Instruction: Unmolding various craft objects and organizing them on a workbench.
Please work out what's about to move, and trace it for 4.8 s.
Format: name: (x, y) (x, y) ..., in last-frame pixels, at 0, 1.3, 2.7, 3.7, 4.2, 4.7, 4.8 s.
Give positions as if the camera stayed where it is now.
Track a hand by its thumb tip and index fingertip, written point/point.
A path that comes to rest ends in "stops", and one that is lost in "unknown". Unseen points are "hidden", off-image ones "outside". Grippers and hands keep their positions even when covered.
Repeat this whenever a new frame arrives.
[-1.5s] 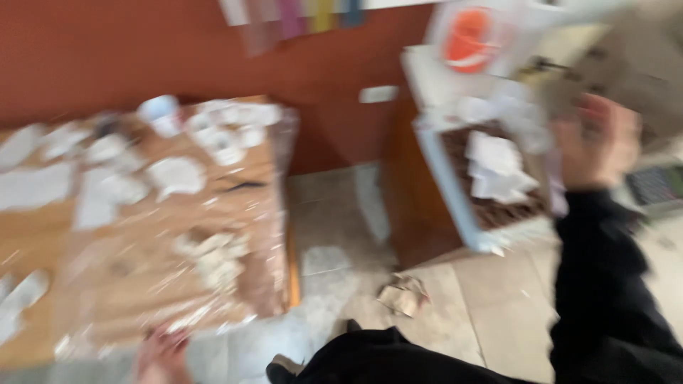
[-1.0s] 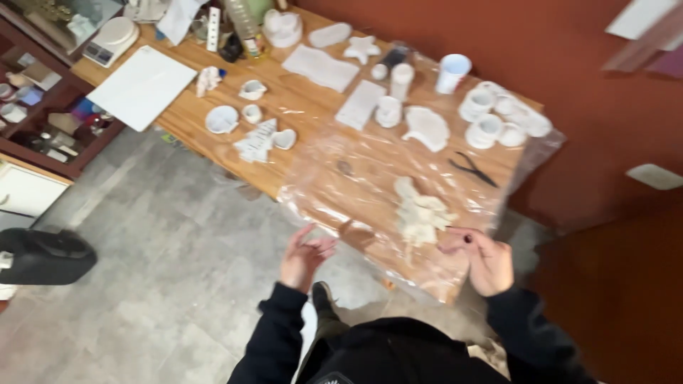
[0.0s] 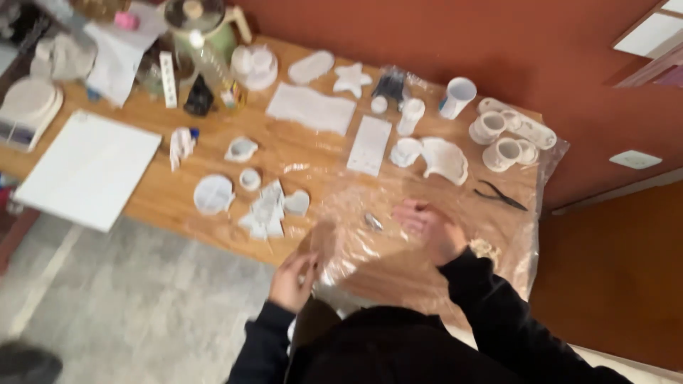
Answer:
small round translucent silicone mold: (379, 105) (389, 97) (482, 207) (416, 233) (415, 236) (412, 239) (411, 241)
left hand: (311, 264)/(315, 250) (289, 251)/(295, 246) (509, 263)/(510, 262) (409, 225)/(397, 231) stops
right hand: (424, 206)/(405, 198) (387, 94)/(390, 98) (529, 247)/(508, 192) (414, 246)/(419, 214) (415, 251)/(413, 219) (416, 255)/(415, 225) (411, 257)/(412, 226)

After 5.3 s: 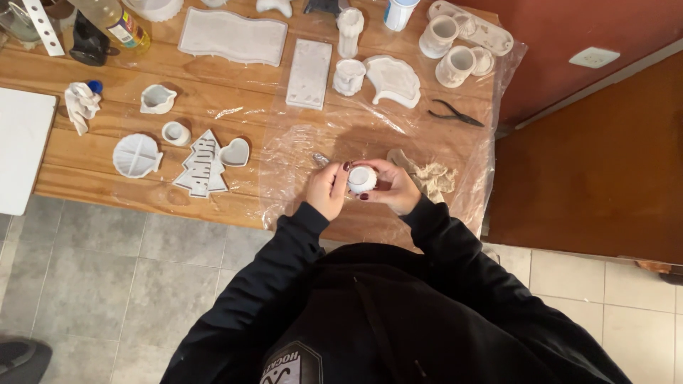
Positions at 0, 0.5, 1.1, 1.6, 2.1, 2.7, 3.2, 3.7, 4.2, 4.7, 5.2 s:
small round translucent silicone mold: (362, 179) (367, 183) (366, 182) (373, 190) (369, 172) (371, 171) (370, 174) (372, 176) (365, 170) (369, 177) (361, 190)
left hand: (348, 169)/(348, 174) (357, 176)/(349, 179) (351, 171)/(350, 178) (360, 181)/(360, 182) (352, 167)/(356, 177) (357, 164)/(356, 168) (355, 161)/(351, 168) (361, 167)/(357, 170) (353, 164)/(350, 176) (367, 192)/(370, 162) (354, 195)/(355, 180)
right hand: (363, 198)/(355, 165) (368, 201)/(361, 169) (372, 198)/(364, 166) (388, 191)/(369, 179) (386, 172)/(368, 160) (383, 165)/(367, 163) (382, 166)/(369, 167) (383, 159)/(368, 174) (374, 169)/(369, 157) (377, 159)/(366, 172) (377, 182)/(369, 177)

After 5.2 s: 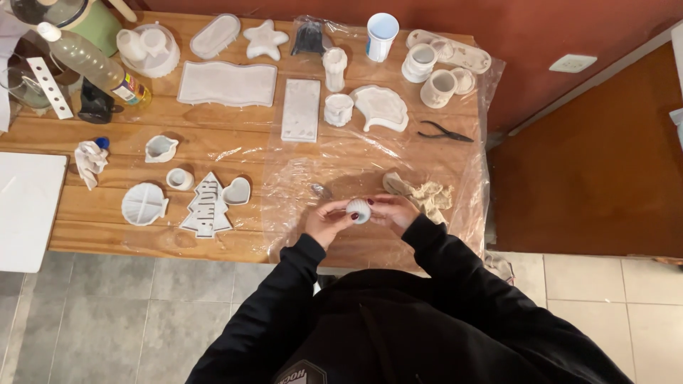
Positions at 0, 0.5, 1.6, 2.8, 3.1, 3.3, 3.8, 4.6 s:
small round translucent silicone mold: (359, 211) (359, 214) (377, 249) (380, 262) (381, 254) (377, 250) (366, 219) (366, 200)
left hand: (353, 218)/(352, 202) (351, 224)/(350, 205) (346, 259)/(353, 252) (358, 263)/(357, 257) (369, 271)/(365, 254) (373, 261)/(362, 252) (359, 216)/(354, 211) (368, 212)/(361, 190)
right hand: (374, 202)/(365, 198) (374, 204)/(371, 200) (400, 249)/(400, 239) (400, 263)/(402, 252) (401, 258)/(406, 248) (396, 253)/(403, 245) (378, 223)/(382, 217) (376, 196)/(374, 189)

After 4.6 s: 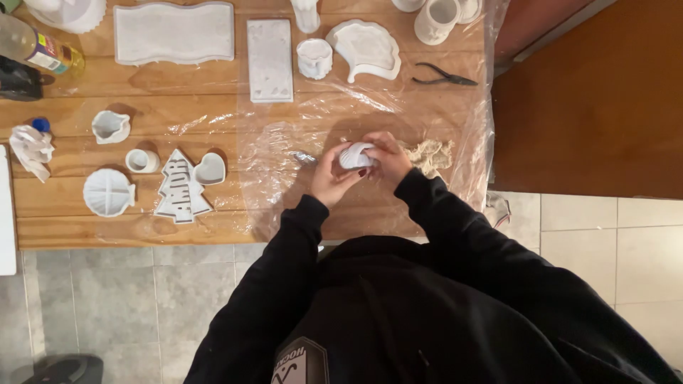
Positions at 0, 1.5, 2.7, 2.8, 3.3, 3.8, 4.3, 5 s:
small round translucent silicone mold: (356, 156) (367, 186) (383, 194) (386, 194) (381, 204) (481, 166) (408, 163) (354, 175)
small white ribbed cast vase: (357, 162) (342, 188) (358, 205) (359, 209) (342, 206) (314, 241) (291, 186) (196, 227)
left hand: (359, 170)/(350, 145) (353, 205)/(349, 170) (367, 218)/(360, 187) (367, 218)/(361, 195) (355, 221)/(347, 187) (296, 255)/(319, 201) (269, 192)/(300, 174) (215, 225)/(187, 220)
right hand: (367, 150)/(365, 141) (372, 190)/(365, 175) (380, 185)/(375, 182) (382, 181)/(378, 186) (389, 213)/(388, 204) (489, 179)/(494, 154) (426, 167)/(418, 155) (357, 160)/(347, 163)

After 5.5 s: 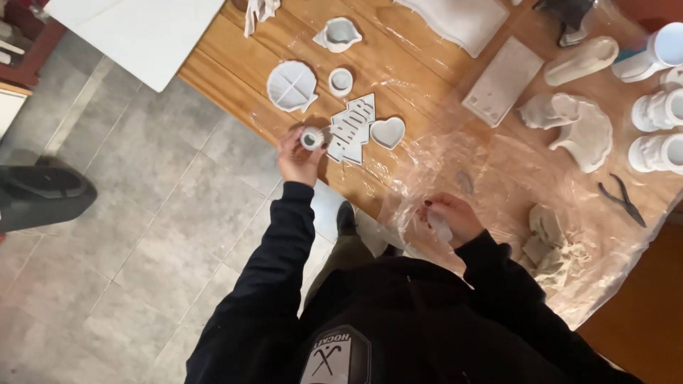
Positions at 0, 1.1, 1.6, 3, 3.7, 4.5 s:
small round translucent silicone mold: (439, 224) (463, 213) (505, 199) (519, 224) (529, 219) (518, 210)
left hand: (326, 148)/(305, 128) (415, 208)/(416, 181) (526, 203)/(518, 200) (507, 226)/(511, 216) (510, 236)/(528, 214) (509, 211)/(507, 194)
right hand: (432, 206)/(429, 206) (479, 216)/(458, 201) (510, 210)/(506, 213) (531, 220)/(523, 213) (523, 216)/(531, 216) (512, 232)/(536, 206)

